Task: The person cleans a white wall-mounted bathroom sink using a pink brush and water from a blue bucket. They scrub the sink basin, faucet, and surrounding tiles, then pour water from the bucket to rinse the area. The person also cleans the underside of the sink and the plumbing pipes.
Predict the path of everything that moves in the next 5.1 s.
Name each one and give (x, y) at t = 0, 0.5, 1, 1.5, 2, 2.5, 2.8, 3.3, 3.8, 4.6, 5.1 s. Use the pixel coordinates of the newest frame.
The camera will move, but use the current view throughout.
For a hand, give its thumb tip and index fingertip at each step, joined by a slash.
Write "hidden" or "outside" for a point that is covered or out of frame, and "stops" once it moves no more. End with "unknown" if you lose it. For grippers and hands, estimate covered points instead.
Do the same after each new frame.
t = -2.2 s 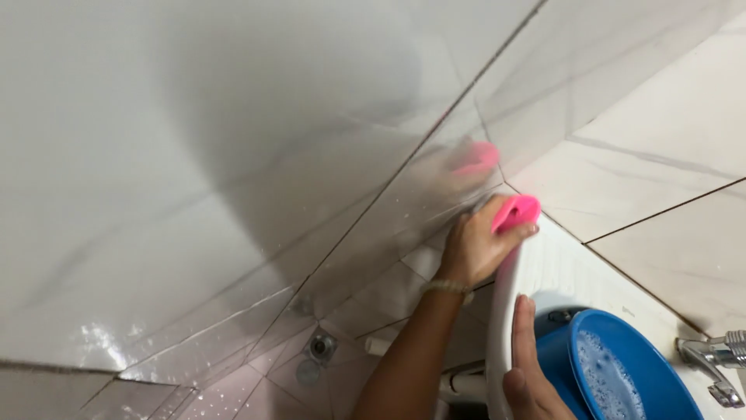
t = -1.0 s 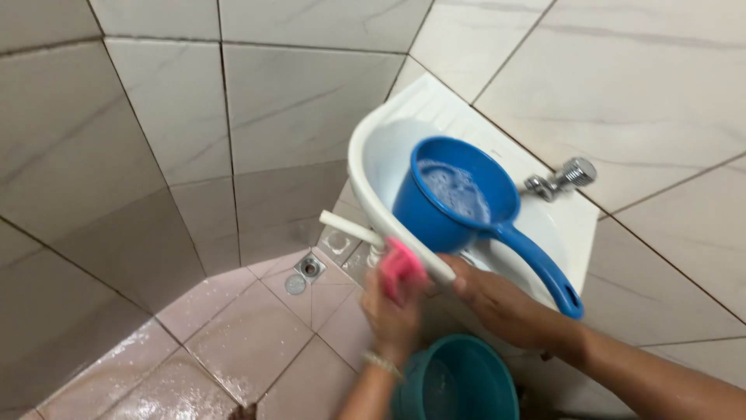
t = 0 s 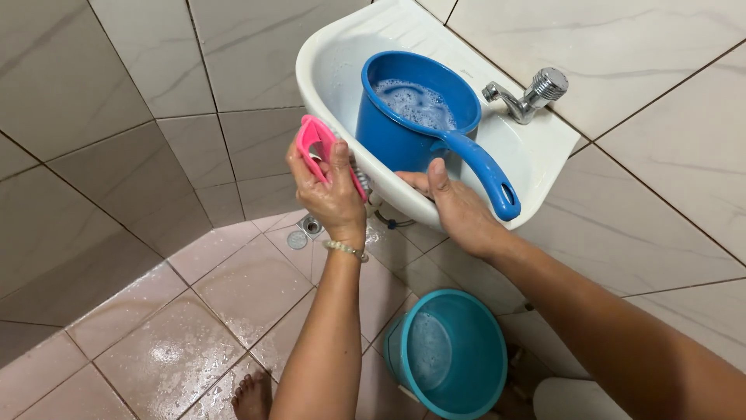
pink scrub brush: (329, 156) (312, 125) (380, 212) (489, 259) (460, 272) (469, 284) (480, 243) (535, 189) (522, 209) (437, 253) (442, 260)
left hand: (351, 158)/(322, 148) (344, 133)/(313, 119) (379, 199)/(356, 186) (499, 305)/(500, 244) (386, 149)/(376, 153) (474, 274)/(481, 276) (417, 278)/(447, 224) (403, 273)/(444, 213) (421, 269)/(451, 213) (454, 258)/(453, 210) (450, 254)/(455, 214)
right hand: (440, 162)/(395, 180) (441, 165)/(398, 181) (421, 172)/(397, 174) (506, 310)/(478, 282) (498, 280)/(471, 269) (486, 288)/(459, 280) (498, 247)/(475, 244) (543, 186)/(521, 198) (538, 203)/(505, 213) (458, 250)/(434, 251) (457, 256)/(439, 257)

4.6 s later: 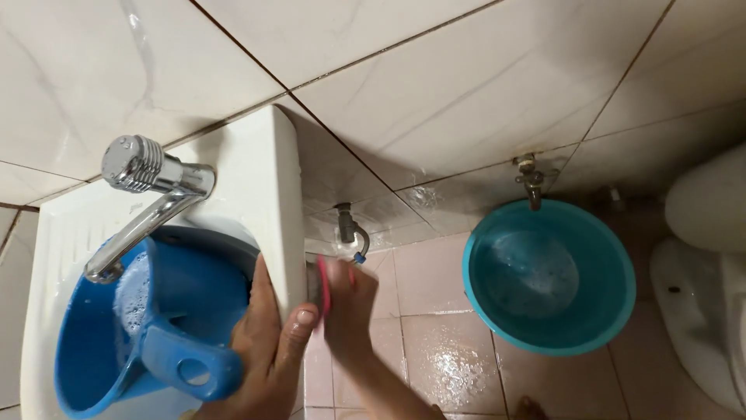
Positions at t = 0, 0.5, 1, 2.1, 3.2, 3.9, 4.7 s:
pink scrub brush: (322, 288) (326, 295) (273, 145) (319, 284) (313, 372) (316, 365) (288, 417)
left hand: (305, 308)/(263, 252) (298, 309)/(271, 250) (296, 311)/(267, 261) (297, 290)/(259, 240) (299, 252)/(273, 223) (286, 362)/(307, 311) (276, 358)/(288, 323)
right hand: (335, 256)/(321, 285) (332, 272)/(325, 292) (256, 147)/(271, 154) (332, 271)/(325, 298) (310, 358)/(300, 366) (351, 338)/(327, 337) (331, 366)/(318, 348)

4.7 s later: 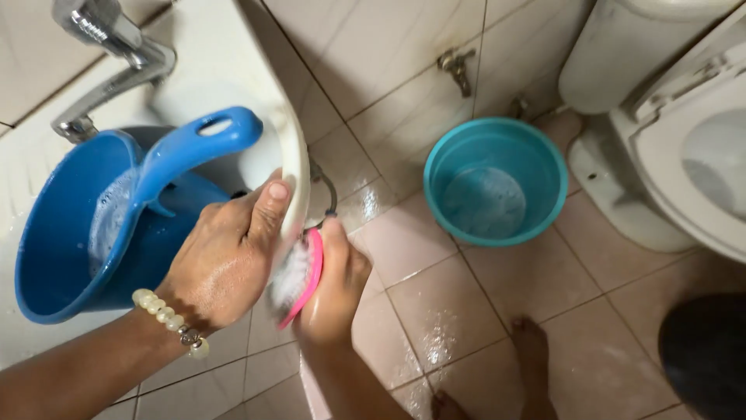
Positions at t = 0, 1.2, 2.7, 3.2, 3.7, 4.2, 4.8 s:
pink scrub brush: (300, 278) outside outside outside outside outside (28, 416)
left hand: (283, 174)/(282, 185) outside outside outside outside outside outside
right hand: (335, 210)/(317, 211) outside outside outside outside outside outside

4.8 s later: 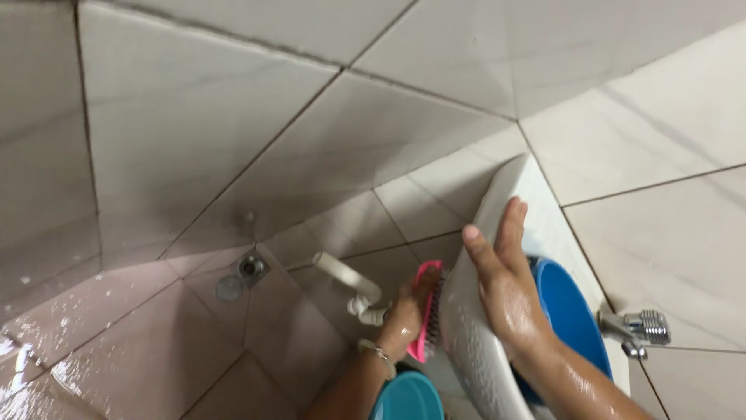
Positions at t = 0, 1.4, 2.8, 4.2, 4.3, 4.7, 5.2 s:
pink scrub brush: (427, 309) (412, 272) outside (446, 323) (436, 301) (434, 276) (389, 284)
left hand: (431, 265)/(450, 282) (430, 310)/(413, 234) outside (433, 307)/(463, 332) (423, 294)/(455, 312) (428, 273)/(440, 272) (385, 282)/(402, 292)
right hand: (473, 228)/(516, 207) (498, 314)/(506, 292) outside outside outside outside outside

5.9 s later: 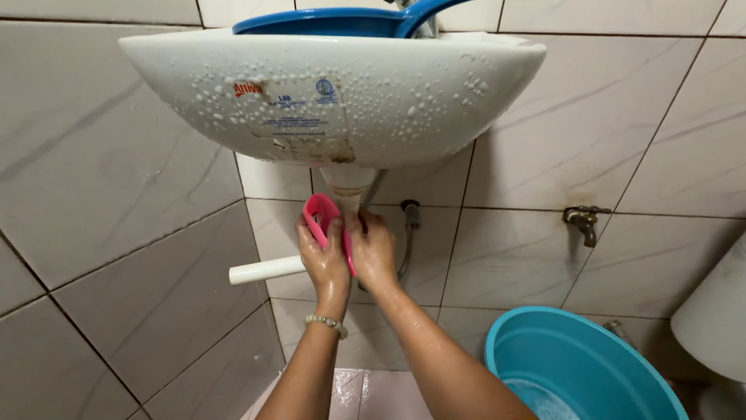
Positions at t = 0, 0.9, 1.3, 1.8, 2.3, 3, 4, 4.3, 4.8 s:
pink scrub brush: (326, 229) (251, 295) (311, 251) (301, 249) (280, 246) (354, 315) (346, 295) (360, 283) (377, 290)
left hand: (338, 225)/(317, 216) (274, 293)/(247, 296) (324, 258)/(303, 251) (316, 247)/(300, 243) (295, 236)/(278, 240) (338, 299)/(336, 308) (331, 281)/(332, 292) (364, 290)/(346, 282) (372, 300)/(373, 287)
right hand: (351, 215)/(355, 216) (333, 234)/(350, 238) (333, 238)/(349, 241) (332, 240)/(348, 238) (336, 235)/(351, 235) (341, 241)/(357, 241) (343, 242)/(357, 241) (343, 244)/(360, 245) (391, 328)/(385, 332)

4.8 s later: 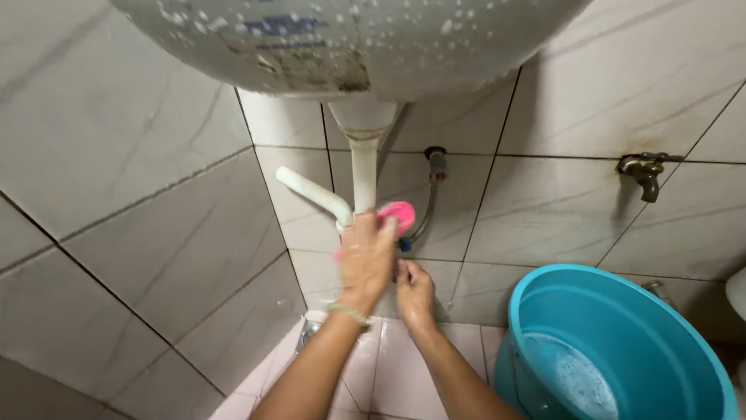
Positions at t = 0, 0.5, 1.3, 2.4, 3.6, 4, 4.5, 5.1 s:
pink scrub brush: (386, 225) (413, 232) (386, 192) (378, 153) (381, 135) (372, 143) (369, 168) (356, 207)
left hand: (380, 236)/(382, 222) (411, 254)/(407, 230) (326, 223)/(320, 206) (314, 205)/(308, 190) (283, 224)/(283, 217) (277, 247)/(277, 246) (272, 262)/(271, 260) (286, 277)/(284, 275)
right hand: (399, 266)/(393, 269) (421, 243)/(396, 242) (393, 159)/(377, 183) (390, 102)/(375, 112) (346, 146)/(352, 148) (346, 155)/(349, 154) (333, 175)/(352, 183) (340, 200)/(359, 205)

